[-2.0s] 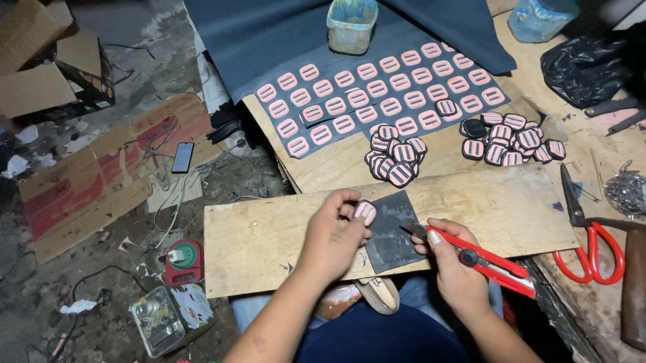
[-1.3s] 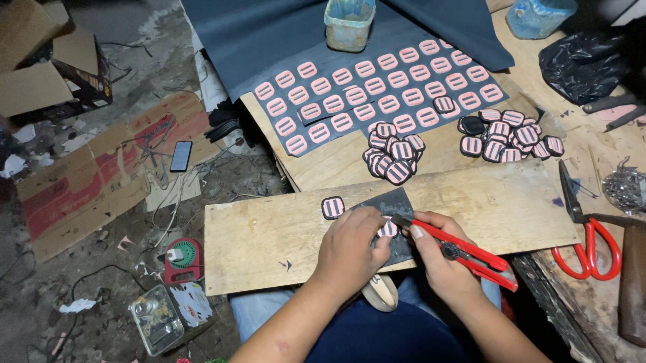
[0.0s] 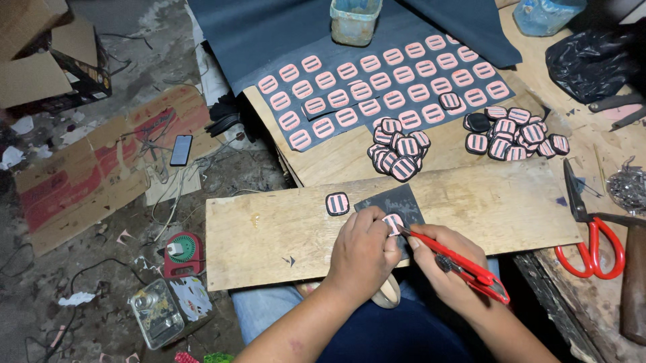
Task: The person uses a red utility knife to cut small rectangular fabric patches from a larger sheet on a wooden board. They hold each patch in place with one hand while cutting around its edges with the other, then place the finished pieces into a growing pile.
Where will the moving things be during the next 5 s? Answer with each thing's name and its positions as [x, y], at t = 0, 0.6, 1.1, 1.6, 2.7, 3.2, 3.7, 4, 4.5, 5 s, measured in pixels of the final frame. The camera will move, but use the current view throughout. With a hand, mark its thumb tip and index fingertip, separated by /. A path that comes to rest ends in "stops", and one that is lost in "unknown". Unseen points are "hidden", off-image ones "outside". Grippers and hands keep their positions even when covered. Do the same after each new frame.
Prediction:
red utility knife: [456, 262] [443, 263] [446, 272] [461, 277] [475, 261] [461, 252] [447, 245] [445, 243] [455, 246] [430, 264]
pink and black slotted patch: [393, 224] [392, 222] [396, 221] [400, 222] [401, 168] stops
pink and black slotted patch: [337, 204] [337, 204] [337, 204] [337, 204] hidden [391, 221] stops
left hand: [390, 240]/[387, 229] [389, 242]/[388, 227] [390, 241]/[388, 230] [393, 242]/[394, 223] [344, 209]/[349, 201] [387, 238]/[384, 222] [386, 239]/[383, 223] stops
right hand: [416, 243]/[416, 230] [404, 239]/[406, 223] [407, 250]/[407, 233] [419, 251]/[420, 233] [435, 238]/[436, 222] [420, 234]/[422, 215] [408, 230]/[409, 214] [405, 227]/[405, 214] [413, 233]/[411, 220] [394, 240]/[399, 222]

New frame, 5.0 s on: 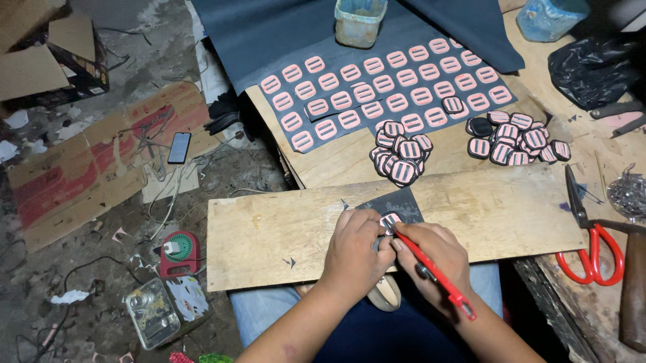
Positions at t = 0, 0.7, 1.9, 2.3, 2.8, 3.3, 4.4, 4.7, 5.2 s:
red utility knife: [432, 269] [447, 275] [462, 260] [451, 266] [458, 266] [465, 255] [442, 256] [449, 261] [444, 264]
pink and black slotted patch: [391, 223] [396, 224] [393, 144] [396, 147] [400, 151] [404, 155] stops
pink and black slotted patch: [479, 148] [479, 148] [479, 148] [471, 146] [460, 143] [338, 219] [389, 227] stops
left hand: [386, 243]/[383, 232] [385, 241]/[385, 225] [404, 153]/[400, 137] [488, 156]/[481, 143] [467, 155]/[459, 136] [336, 230]/[333, 202] [387, 243]/[384, 229] stops
right hand: [396, 244]/[402, 226] [408, 254]/[410, 236] [429, 236]/[432, 220] [421, 242]/[426, 226] [427, 243]/[427, 227] [429, 233]/[433, 217] [405, 236]/[405, 223] [410, 241]/[409, 229] [405, 241]/[408, 226]

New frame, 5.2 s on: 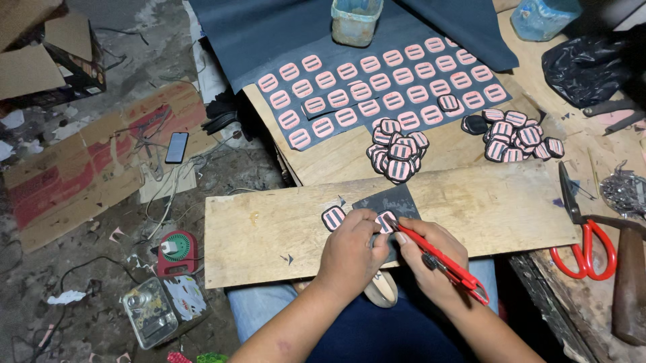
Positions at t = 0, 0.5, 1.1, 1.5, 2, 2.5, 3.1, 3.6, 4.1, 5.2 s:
red utility knife: [439, 259] [419, 272] [435, 277] [458, 275] [459, 262] [465, 253] [445, 243] [438, 240] [449, 248] [436, 260]
pink and black slotted patch: [386, 222] [387, 221] [389, 224] [387, 222] [358, 150] stops
pink and black slotted patch: [333, 218] [333, 218] [333, 218] [333, 218] [333, 218] [360, 221] [386, 217] stops
left hand: [383, 236]/[380, 228] [381, 239]/[379, 222] [378, 231]/[377, 218] [375, 228]/[377, 214] [334, 168]/[334, 160] [355, 223]/[355, 210] [385, 235]/[383, 220] [384, 231]/[381, 221] [383, 231]/[379, 225] [378, 231]/[377, 216]
right hand: [401, 236]/[404, 221] [388, 242]/[392, 230] [398, 249]/[403, 235] [416, 249]/[420, 232] [422, 240]/[424, 225] [426, 233]/[424, 219] [406, 226]/[408, 212] [402, 223]/[402, 212] [410, 228]/[413, 215] [399, 240]/[401, 223]

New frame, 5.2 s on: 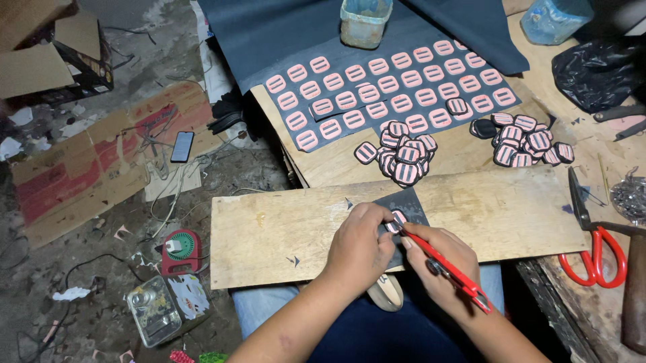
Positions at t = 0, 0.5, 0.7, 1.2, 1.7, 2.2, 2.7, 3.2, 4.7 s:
red utility knife: [444, 265] [450, 265] [449, 273] [474, 264] [461, 259] [451, 267] [443, 267] [435, 259] [449, 246]
pink and black slotted patch: [396, 221] [399, 220] [400, 221] [398, 217] [394, 135] [383, 149] stops
pink and black slotted patch: [457, 106] [457, 106] [457, 106] [457, 106] [457, 106] [457, 106] [457, 106] [454, 89] [389, 225]
left hand: [386, 235]/[385, 219] [390, 223]/[383, 204] [391, 222]/[383, 206] [392, 216]/[392, 205] [396, 141]/[397, 133] [482, 140]/[492, 133] [488, 145]/[487, 141] [454, 113]/[463, 104] [384, 242]/[383, 228]
right hand: [407, 244]/[409, 227] [412, 246]/[413, 228] [411, 250]/[413, 234] [435, 240]/[437, 223] [427, 236]/[427, 220] [415, 243]/[420, 229] [411, 246]/[418, 232] [413, 247]/[418, 232] [410, 231]/[411, 214]

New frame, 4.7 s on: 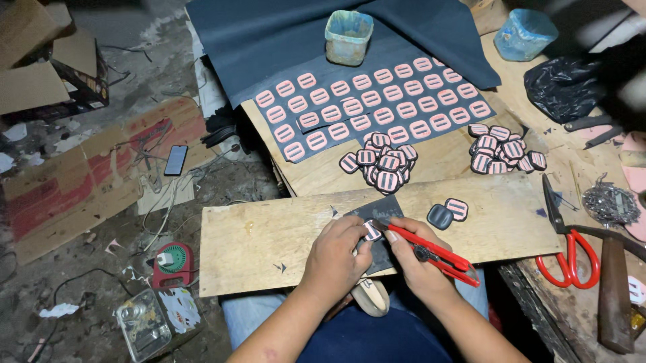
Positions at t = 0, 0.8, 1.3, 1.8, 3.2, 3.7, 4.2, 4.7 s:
red utility knife: [429, 250] [428, 253] [417, 262] [408, 277] [433, 277] [431, 281] [442, 261] [426, 258]
black-backed slotted patch: [439, 217] [439, 217] [439, 217] [439, 217] [439, 217] [431, 209] [371, 236] [370, 236]
pink and black slotted patch: [371, 231] [371, 230] [369, 229] [371, 228] hidden [360, 179] stops
left hand: [367, 247]/[365, 234] [368, 246]/[366, 234] [366, 246]/[363, 237] [364, 244]/[364, 238] [400, 192]/[405, 186] [420, 206]/[420, 200] [372, 259]/[369, 240] [366, 253]/[364, 237]
right hand: [392, 236]/[393, 220] [390, 241]/[389, 231] [379, 243]/[381, 229] [374, 250]/[377, 237] [399, 256]/[401, 242] [396, 256]/[401, 244] [406, 243]/[406, 229] [388, 243]/[391, 228]

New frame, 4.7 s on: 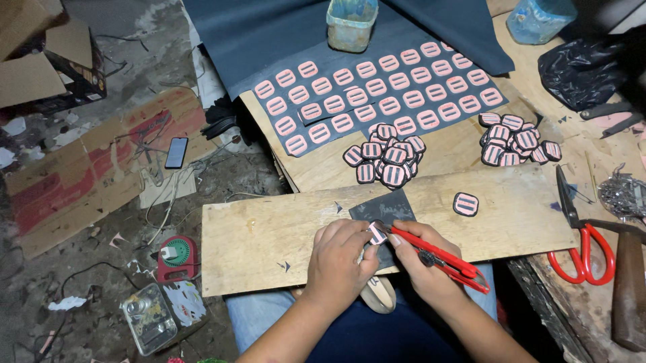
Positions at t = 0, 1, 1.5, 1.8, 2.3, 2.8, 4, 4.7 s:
red utility knife: [435, 255] [432, 269] [418, 285] [433, 279] [429, 291] [441, 287] [436, 284] [440, 277]
black-backed slotted patch: [376, 233] [377, 232] [378, 230] [381, 231] [383, 232] [389, 183] [396, 162] [396, 162]
pink and black slotted patch: [465, 205] [465, 205] [465, 205] [465, 205] [465, 205] [465, 205] [460, 212] [392, 184]
left hand: [373, 251]/[371, 235] [374, 248]/[372, 239] [374, 250]/[372, 239] [374, 250]/[373, 235] [375, 238]/[371, 221] [378, 188]/[376, 179] [442, 216]/[464, 212] [396, 186]/[391, 182]
right hand: [396, 240]/[398, 223] [394, 250]/[396, 233] [381, 254]/[385, 240] [393, 259]/[395, 243] [393, 262]/[397, 250] [405, 263]/[410, 245] [401, 255]/[405, 244] [405, 252]/[409, 237]

